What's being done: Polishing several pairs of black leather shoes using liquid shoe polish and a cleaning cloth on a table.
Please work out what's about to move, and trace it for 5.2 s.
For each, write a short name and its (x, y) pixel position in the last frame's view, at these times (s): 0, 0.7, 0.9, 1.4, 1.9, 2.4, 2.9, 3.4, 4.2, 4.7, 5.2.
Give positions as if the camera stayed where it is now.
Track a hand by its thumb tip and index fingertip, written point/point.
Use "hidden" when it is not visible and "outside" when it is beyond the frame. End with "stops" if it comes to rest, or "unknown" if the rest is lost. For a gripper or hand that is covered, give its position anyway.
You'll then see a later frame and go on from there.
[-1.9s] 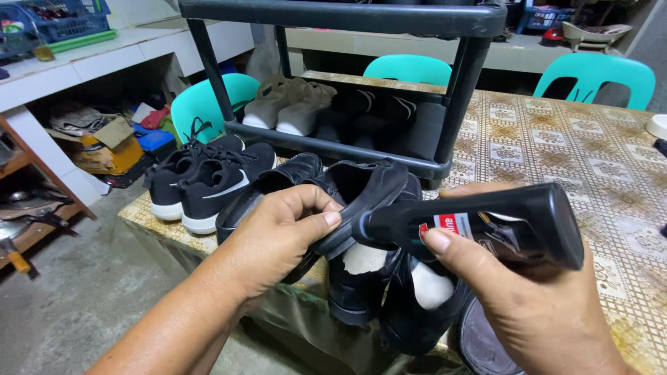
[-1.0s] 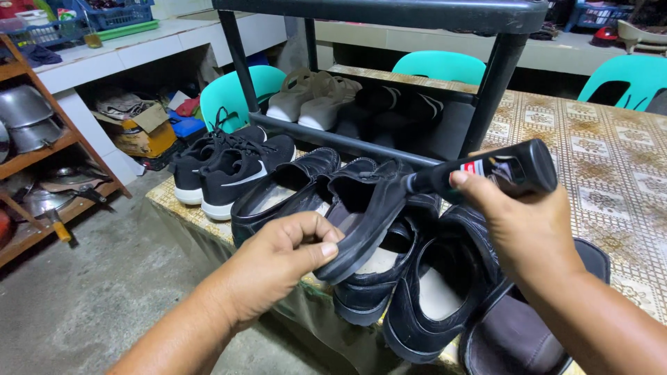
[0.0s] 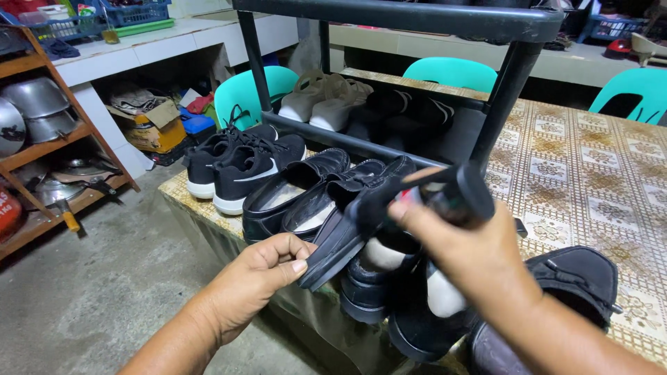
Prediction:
black shoe polish bottle: (429, 201) (429, 205) (437, 194) (456, 173) (444, 163) (439, 160) (491, 192) (560, 107) (576, 87) (569, 111) (579, 137)
black leather loafer with bow: (352, 222) (348, 222) (348, 224) (347, 223) (349, 222) (348, 225) (364, 225) (398, 192) (399, 154) (395, 165) (396, 163)
left hand: (308, 264)/(308, 268) (301, 265)/(304, 267) (302, 265)/(305, 268) (301, 267)/(304, 270) (305, 267)/(307, 271) (303, 272)/(306, 271) (352, 143)/(399, 168) (355, 108)/(425, 145) (332, 81)/(421, 126) (320, 87)/(412, 128) (320, 84)/(414, 128)
right hand: (402, 213)/(411, 198) (399, 218)/(409, 197) (404, 207)/(414, 189) (425, 180)/(436, 173) (416, 173)/(431, 170) (411, 171)/(422, 164) (459, 201)/(468, 194) (535, 112)/(549, 110) (546, 100)/(556, 93) (522, 122)/(537, 108) (534, 152)/(557, 122)

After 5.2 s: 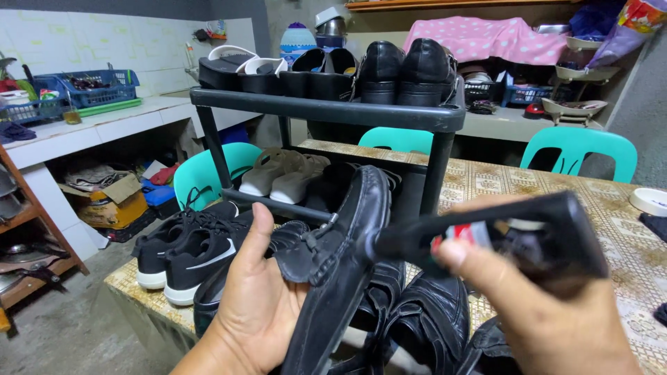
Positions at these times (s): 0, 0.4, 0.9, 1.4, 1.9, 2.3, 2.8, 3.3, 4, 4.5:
black shoe polish bottle: (488, 239) (511, 180) (548, 270) (514, 241) (438, 191) (418, 219) (391, 231) (396, 229) (262, 248) (254, 254)
black leather loafer with bow: (336, 269) (337, 288) (349, 298) (352, 309) (348, 310) (352, 329) (366, 329) (365, 330) (347, 333) (341, 338)
left hand: (256, 201)/(349, 232) (285, 217)/(358, 237) (402, 346)/(401, 296) (381, 354)/(377, 338) (355, 298)/(363, 327) (359, 334)/(364, 329) (310, 309)/(316, 326) (311, 317)/(318, 332) (320, 329)/(327, 338) (316, 336)/(323, 345)
right hand: (453, 254)/(469, 223) (494, 178)/(509, 169) (532, 266)/(542, 258) (489, 245)/(502, 240) (416, 206)/(429, 199) (402, 233)/(415, 230) (371, 247)/(382, 241) (381, 252)/(395, 246) (246, 268)/(257, 256) (241, 278)/(251, 267)

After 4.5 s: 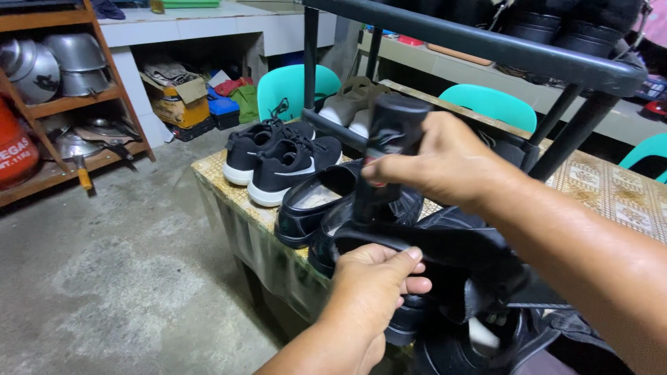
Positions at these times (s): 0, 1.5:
black shoe polish bottle: (386, 156) (485, 172)
black leather loafer with bow: (440, 262) (495, 276)
left hand: (415, 253)/(418, 264) (431, 253)/(436, 263)
right hand: (370, 175)/(376, 169) (467, 200)/(468, 179)

